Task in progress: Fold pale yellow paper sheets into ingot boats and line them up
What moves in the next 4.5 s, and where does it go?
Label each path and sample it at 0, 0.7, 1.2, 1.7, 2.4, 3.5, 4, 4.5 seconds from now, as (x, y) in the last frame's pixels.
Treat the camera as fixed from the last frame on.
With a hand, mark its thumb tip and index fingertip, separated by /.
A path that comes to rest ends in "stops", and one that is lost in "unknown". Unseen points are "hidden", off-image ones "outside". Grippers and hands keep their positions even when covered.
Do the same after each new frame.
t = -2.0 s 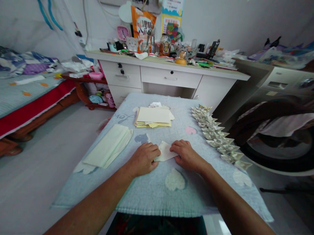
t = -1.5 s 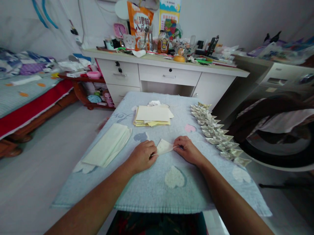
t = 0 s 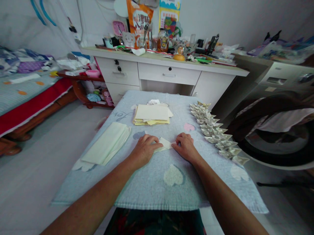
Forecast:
left hand: (155, 149)/(163, 147) (159, 155)/(166, 150) (159, 155)/(166, 151) (156, 152)/(160, 151) (155, 149)/(153, 148) (152, 152)/(151, 149) stops
right hand: (173, 144)/(176, 146) (174, 143)/(176, 145) (176, 143)/(172, 142) (167, 153)/(163, 151) (159, 169)/(157, 150) (168, 167)/(165, 151) (179, 162)/(176, 147) (167, 153)/(163, 148)

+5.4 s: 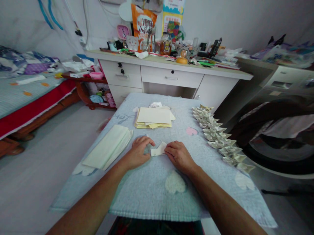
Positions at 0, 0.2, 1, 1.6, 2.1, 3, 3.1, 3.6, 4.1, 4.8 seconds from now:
folded pale yellow paper piece: (159, 149) (161, 146) (165, 148) (164, 150) (165, 151) (168, 153) (166, 155) (166, 159) (163, 156) (165, 150)
left hand: (146, 154)/(154, 147) (155, 155)/(153, 139) (166, 162)/(164, 140) (157, 158)/(164, 139) (159, 157)/(163, 140) (162, 153)/(165, 145) (161, 148)/(162, 141) (163, 149)/(162, 150) (160, 145)/(159, 149) (165, 151)/(164, 147)
right hand: (166, 152)/(164, 153) (169, 147)/(167, 149) (165, 151)/(166, 147) (169, 153)/(168, 149) (167, 155)/(167, 150) (170, 152)/(168, 149) (168, 152)/(166, 151) (164, 155)/(163, 151) (173, 147)/(166, 149) (166, 146)/(168, 150)

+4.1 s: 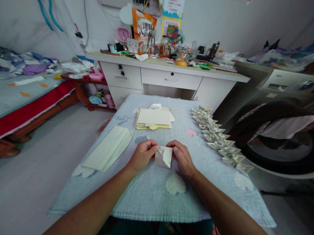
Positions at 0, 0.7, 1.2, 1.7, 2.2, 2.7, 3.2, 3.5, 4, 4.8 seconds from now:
folded pale yellow paper piece: (164, 157) (165, 151) (166, 149) (167, 149) (167, 148) (167, 148) (162, 148) (161, 149) (166, 148) (162, 159)
left hand: (161, 146)/(159, 150) (165, 152)/(164, 148) (163, 154)/(165, 150) (161, 156)/(160, 155) (163, 157)/(162, 156) (163, 156)/(162, 157) (163, 154)/(159, 135) (163, 153)/(158, 134) (163, 155)/(166, 148) (164, 151)/(164, 153)
right hand: (173, 148)/(167, 150) (167, 147)/(168, 151) (166, 150)/(167, 150) (164, 156)/(165, 147) (163, 157)/(165, 147) (162, 158)/(166, 142) (165, 154)/(166, 146) (165, 152)/(165, 149) (169, 149)/(167, 144) (166, 151)/(167, 155)

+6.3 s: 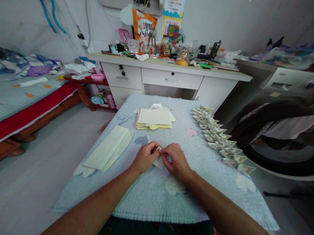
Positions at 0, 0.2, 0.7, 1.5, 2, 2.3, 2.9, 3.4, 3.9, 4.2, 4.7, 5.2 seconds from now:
right hand: (163, 156)/(161, 155) (164, 156)/(160, 153) (165, 154)/(158, 151) (164, 158)/(157, 152) (164, 152)/(165, 156) stops

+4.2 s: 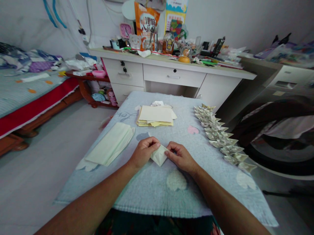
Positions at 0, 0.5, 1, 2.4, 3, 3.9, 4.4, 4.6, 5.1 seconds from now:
folded pale yellow paper piece: (159, 155) (161, 157) (162, 156) (167, 158) (165, 149) (169, 150) stops
left hand: (161, 144)/(159, 148) (163, 146)/(160, 150) (164, 147)/(163, 149) (168, 151)/(162, 157) (164, 148)/(162, 140) (166, 156)/(170, 156) (164, 161)/(172, 158) stops
right hand: (165, 152)/(169, 156) (164, 151)/(166, 153) (165, 150)/(167, 154) (167, 149)/(168, 154) (168, 147)/(171, 141) (169, 146)/(173, 142) (170, 143)/(176, 140) (171, 140)/(176, 139) (163, 143)/(175, 136)

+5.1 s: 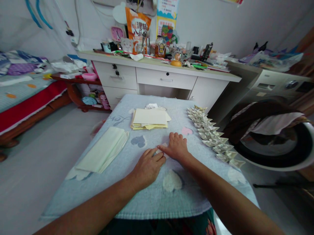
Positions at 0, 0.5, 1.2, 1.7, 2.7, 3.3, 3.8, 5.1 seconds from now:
left hand: (161, 164)/(167, 161) (159, 164)/(166, 159) (160, 164)/(167, 160) (160, 164)/(167, 159) (157, 157)/(163, 151) (155, 156)/(160, 154) (156, 156)/(156, 158) (158, 155)/(159, 156)
right hand: (158, 146)/(170, 138) (167, 140)/(173, 137) (164, 143)/(173, 137) (165, 149)/(173, 139) (170, 159)/(165, 149) (169, 158)/(161, 152) (168, 156)/(165, 150) (170, 154)/(168, 153)

